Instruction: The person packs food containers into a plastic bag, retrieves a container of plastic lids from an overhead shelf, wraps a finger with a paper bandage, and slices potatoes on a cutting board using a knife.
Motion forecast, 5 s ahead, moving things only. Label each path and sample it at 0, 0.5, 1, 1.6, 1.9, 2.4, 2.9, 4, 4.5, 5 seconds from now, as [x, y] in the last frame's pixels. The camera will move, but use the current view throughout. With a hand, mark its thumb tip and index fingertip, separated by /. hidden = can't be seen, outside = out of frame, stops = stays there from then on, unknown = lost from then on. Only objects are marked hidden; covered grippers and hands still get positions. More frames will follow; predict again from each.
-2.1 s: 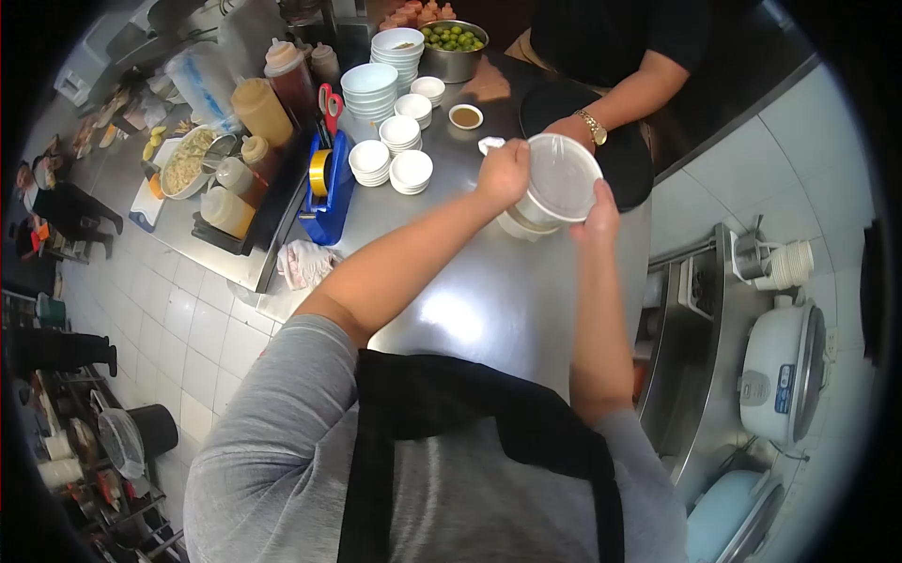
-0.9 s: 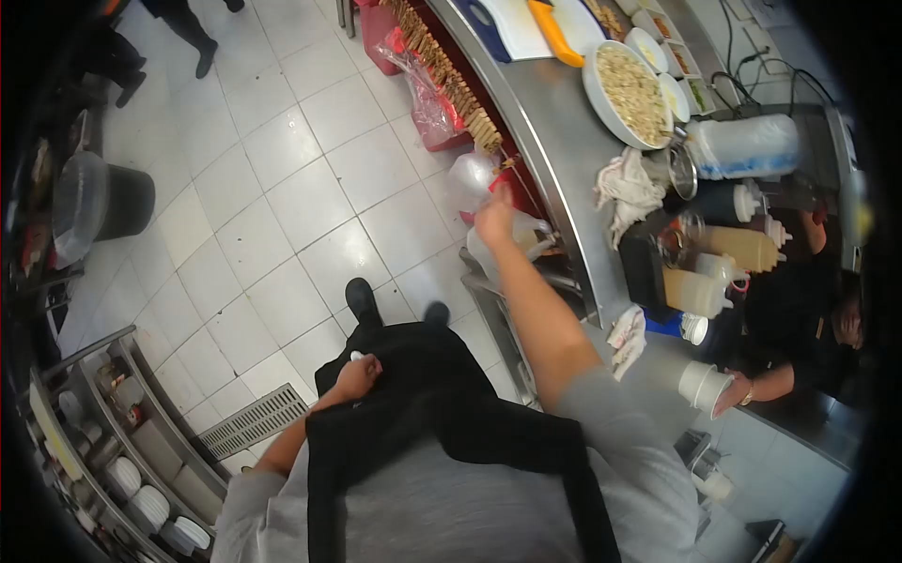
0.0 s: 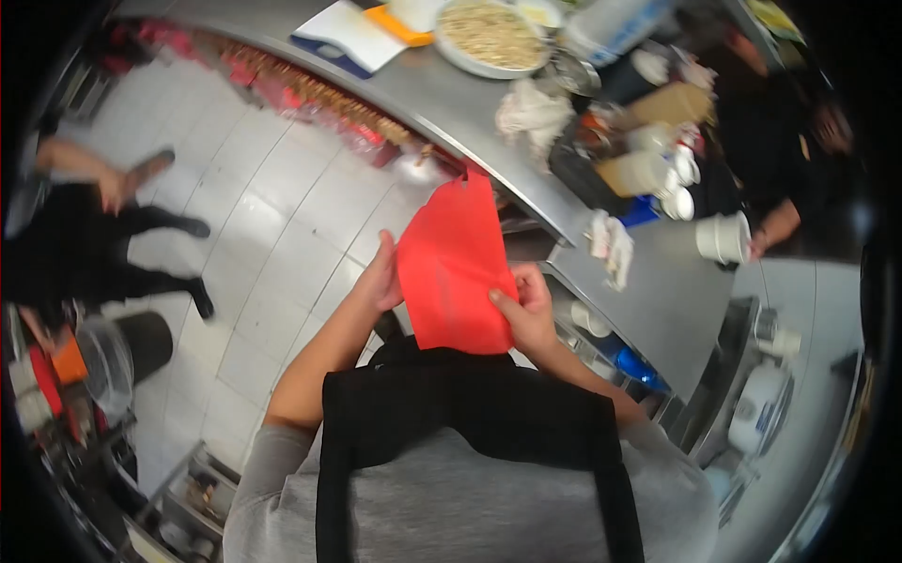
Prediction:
red plastic bag: [455, 267] [689, 295] [727, 311] [724, 323] [702, 328] [707, 338] [713, 322] [715, 315] [715, 315] [705, 314]
crumpled white tissue: [461, 352] [626, 309] [749, 264] [752, 283] [719, 282] [718, 299] [727, 278] [727, 277] [720, 290] [709, 276]
left hand: [400, 232]/[437, 230] [680, 330]/[688, 326] [733, 308]/[753, 279] [735, 322]/[745, 299] [714, 312]/[714, 305] [718, 322]/[722, 313] [729, 303]/[726, 300] [731, 296]/[727, 294] [729, 283]/[728, 283] [714, 265]/[717, 267]
right hand: [492, 291]/[503, 278] [710, 342]/[727, 333] [747, 316]/[745, 310] [733, 311]/[730, 299] [723, 321]/[724, 314] [727, 322]/[728, 318] [735, 298]/[736, 295] [737, 296]/[736, 293] [738, 298]/[738, 295] [736, 306]/[740, 303]

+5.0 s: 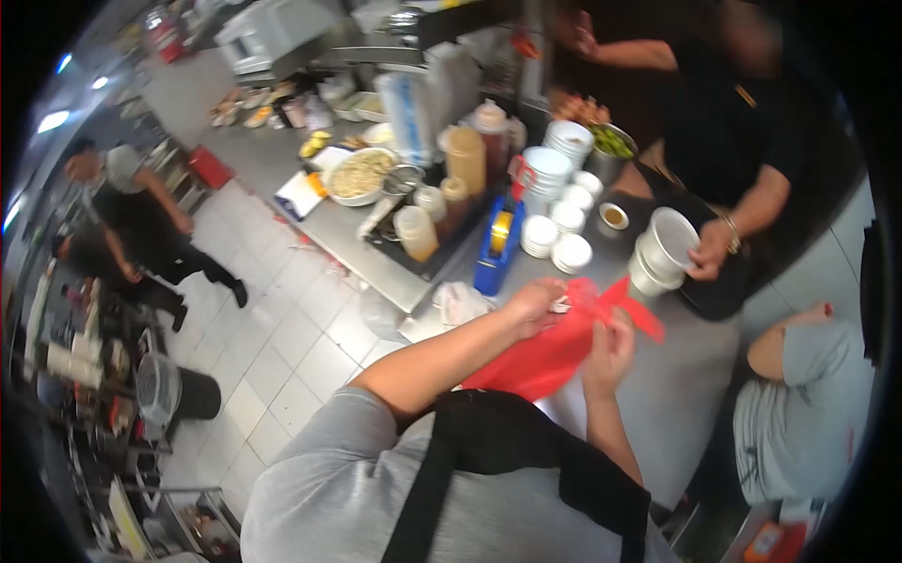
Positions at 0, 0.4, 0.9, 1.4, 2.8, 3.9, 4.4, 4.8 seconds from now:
white lidded takeout tub: [669, 241] [669, 241] [669, 241] [669, 241] [674, 245] [607, 336] [599, 343] [594, 341]
white lidded takeout tub: [650, 273] [650, 273] [650, 273] [650, 273] [650, 267] [562, 357] [557, 368] hidden
red plastic bag: [550, 349] [553, 306] [613, 316] [620, 317] [608, 338] [555, 381] [554, 381] [543, 356]
crumpled white tissue: [560, 304] [571, 288] [587, 265] hidden [593, 256] [510, 316] [508, 312] [551, 270]
left hand: [563, 288]/[569, 289] [526, 210]/[532, 214] [618, 327]/[603, 282] [610, 261]/[618, 257] [577, 286]/[589, 297] [543, 333]/[545, 306] [544, 352]/[529, 328] [559, 301]/[557, 274]
right hand: [595, 324]/[601, 317] [589, 393]/[599, 380] [662, 298]/[671, 293] [678, 345]/[682, 336] [672, 277]/[668, 276] [611, 361]/[603, 357] [593, 374]/[597, 363] [583, 373]/[588, 361]

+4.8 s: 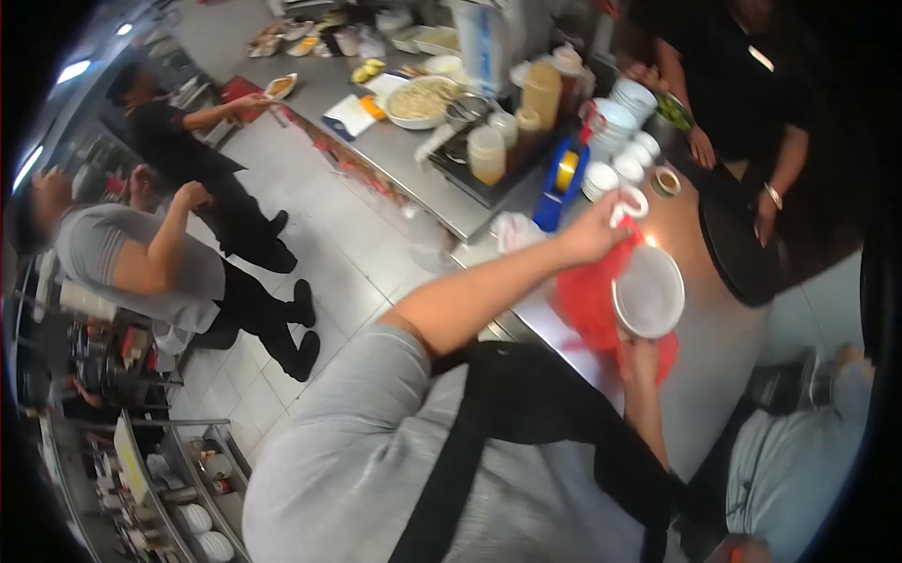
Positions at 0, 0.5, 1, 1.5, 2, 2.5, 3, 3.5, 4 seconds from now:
white lidded takeout tub: [648, 291] [641, 268] [641, 268] [641, 268] hidden hidden hidden hidden hidden
red plastic bag: [595, 300] [597, 304] [636, 290] [709, 237] stops
crumpled white tissue: [630, 205] [607, 193] [615, 137] outside outside outside [358, 39] [376, 106] [342, 112]
white paper order slip: hidden hidden hidden outside outside outside [399, 71] [618, 172] [702, 168]
left hand: [635, 236]/[635, 211] [619, 210]/[626, 198] [618, 152]/[623, 149] outside outside outside [359, 62]/[366, 51] [384, 101]/[387, 104] [352, 122]/[358, 120]
right hand: [636, 320]/[640, 310] [686, 323]/[701, 311] [711, 252]/[753, 227] [720, 222]/[750, 209] [725, 227]/[742, 245] [655, 162]/[694, 184] [364, 50]/[381, 40] [683, 307]/[688, 289] [755, 278]/[763, 268]

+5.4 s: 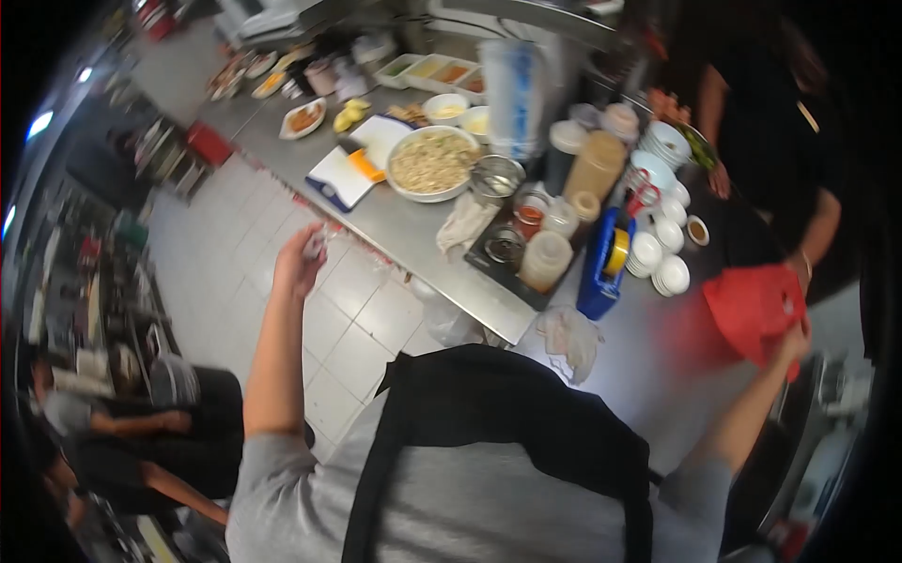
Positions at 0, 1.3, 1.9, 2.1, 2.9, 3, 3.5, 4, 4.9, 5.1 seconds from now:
square white dish of fried pork: [303, 118] [304, 124] [289, 172] [300, 225] [258, 293] [260, 287] [287, 313] [517, 426] [690, 394] [708, 390]
white bowl of fried rice: [431, 162] [431, 162] [431, 162] [431, 162] [409, 156] [384, 156] [390, 364] [600, 524] [750, 452] [763, 444]
left hand: [311, 227]/[318, 225] [287, 135]/[292, 140] [264, 191]/[268, 197] [275, 246]/[283, 250] [242, 305]/[252, 306] [243, 299]/[252, 299] [262, 309]/[272, 312] [476, 389]/[481, 395] [652, 374]/[650, 378] [666, 375]/[665, 380]
right hand: [799, 315]/[803, 313] [587, 434]/[589, 433] [665, 291]/[667, 280] [494, 269]/[483, 256] [409, 186]/[415, 179] [390, 189]/[394, 181] [422, 421]/[426, 387] [571, 551]/[583, 530] [719, 479]/[715, 472] [734, 473]/[731, 467]

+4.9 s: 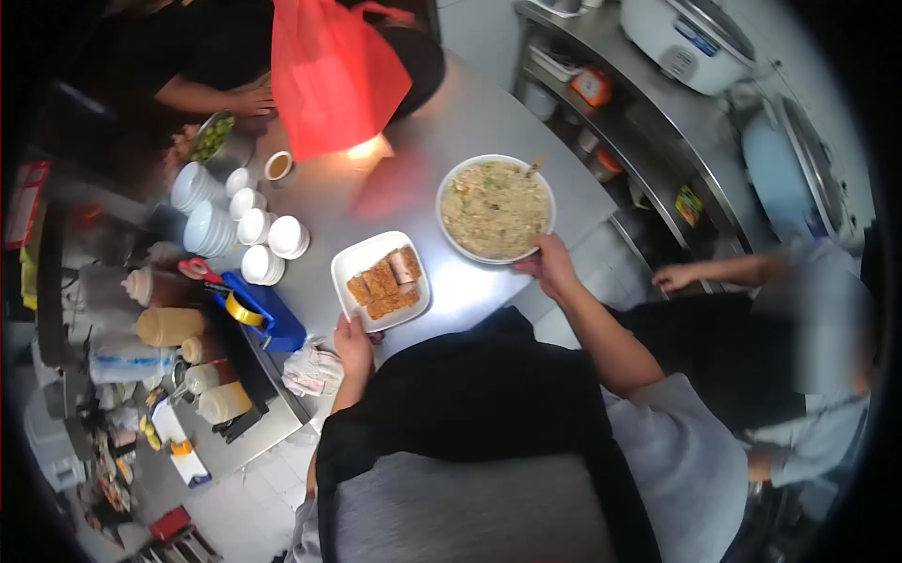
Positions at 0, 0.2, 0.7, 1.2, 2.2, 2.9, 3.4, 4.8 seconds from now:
square white dish of fried pork: [381, 281] [384, 257] [335, 109] [349, 97] stops
white bowl of fried rice: [495, 208] [505, 178] [453, 81] [373, 40] stops
left hand: [353, 311]/[363, 307] [359, 295]/[370, 292] [320, 144]/[328, 146] [348, 132]/[345, 136] [403, 362]/[416, 372] [406, 515]/[416, 516] [467, 528]/[476, 524] [330, 503]/[311, 498]
right hand: [533, 235]/[526, 232] [544, 203]/[539, 199] [497, 98]/[492, 94] [393, 50]/[391, 51] [473, 117]/[463, 110] [397, 390]/[392, 387] [378, 455]/[376, 456] [272, 490]/[323, 546]

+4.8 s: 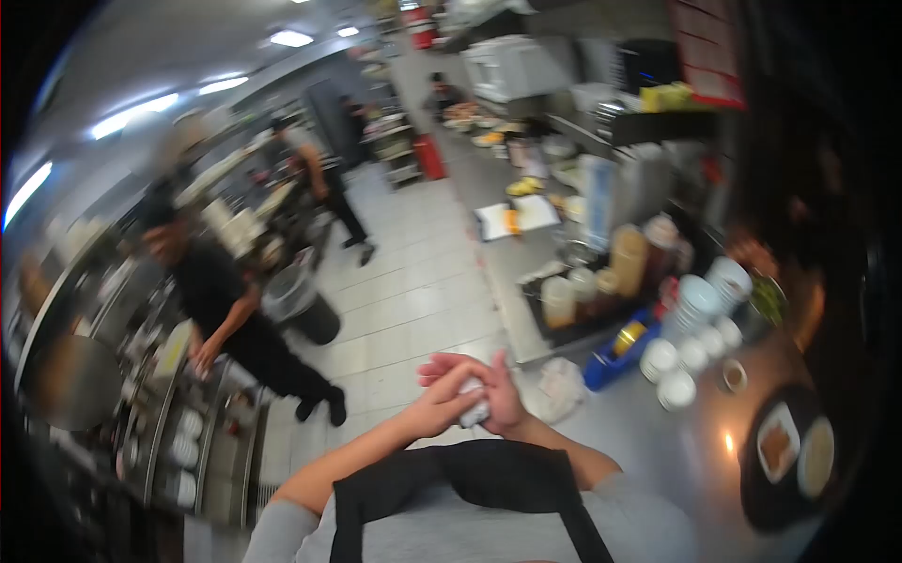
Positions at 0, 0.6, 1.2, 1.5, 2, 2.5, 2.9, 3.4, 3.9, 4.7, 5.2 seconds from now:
crumpled white tissue: [474, 404] hidden hidden hidden [427, 431] [438, 406] [439, 397] [441, 394] [449, 398] [434, 403] [409, 401]
left hand: [480, 397]/[488, 381] [476, 427]/[491, 425] [442, 444]/[459, 441] [420, 439]/[436, 434] [421, 422]/[433, 410] [459, 441]/[453, 402] [460, 436]/[449, 387] [466, 435]/[447, 383] [451, 428]/[456, 391] [430, 422]/[431, 400] [410, 412]/[410, 402]
right hand: [503, 348]/[434, 360] [446, 424]/[437, 425] [408, 444]/[399, 444] [392, 442]/[382, 442] [450, 388]/[416, 389] [452, 386]/[432, 396] [458, 390]/[440, 392] [451, 402]/[446, 395] [456, 410]/[454, 403] [447, 413]/[454, 405] [425, 409]/[431, 398]

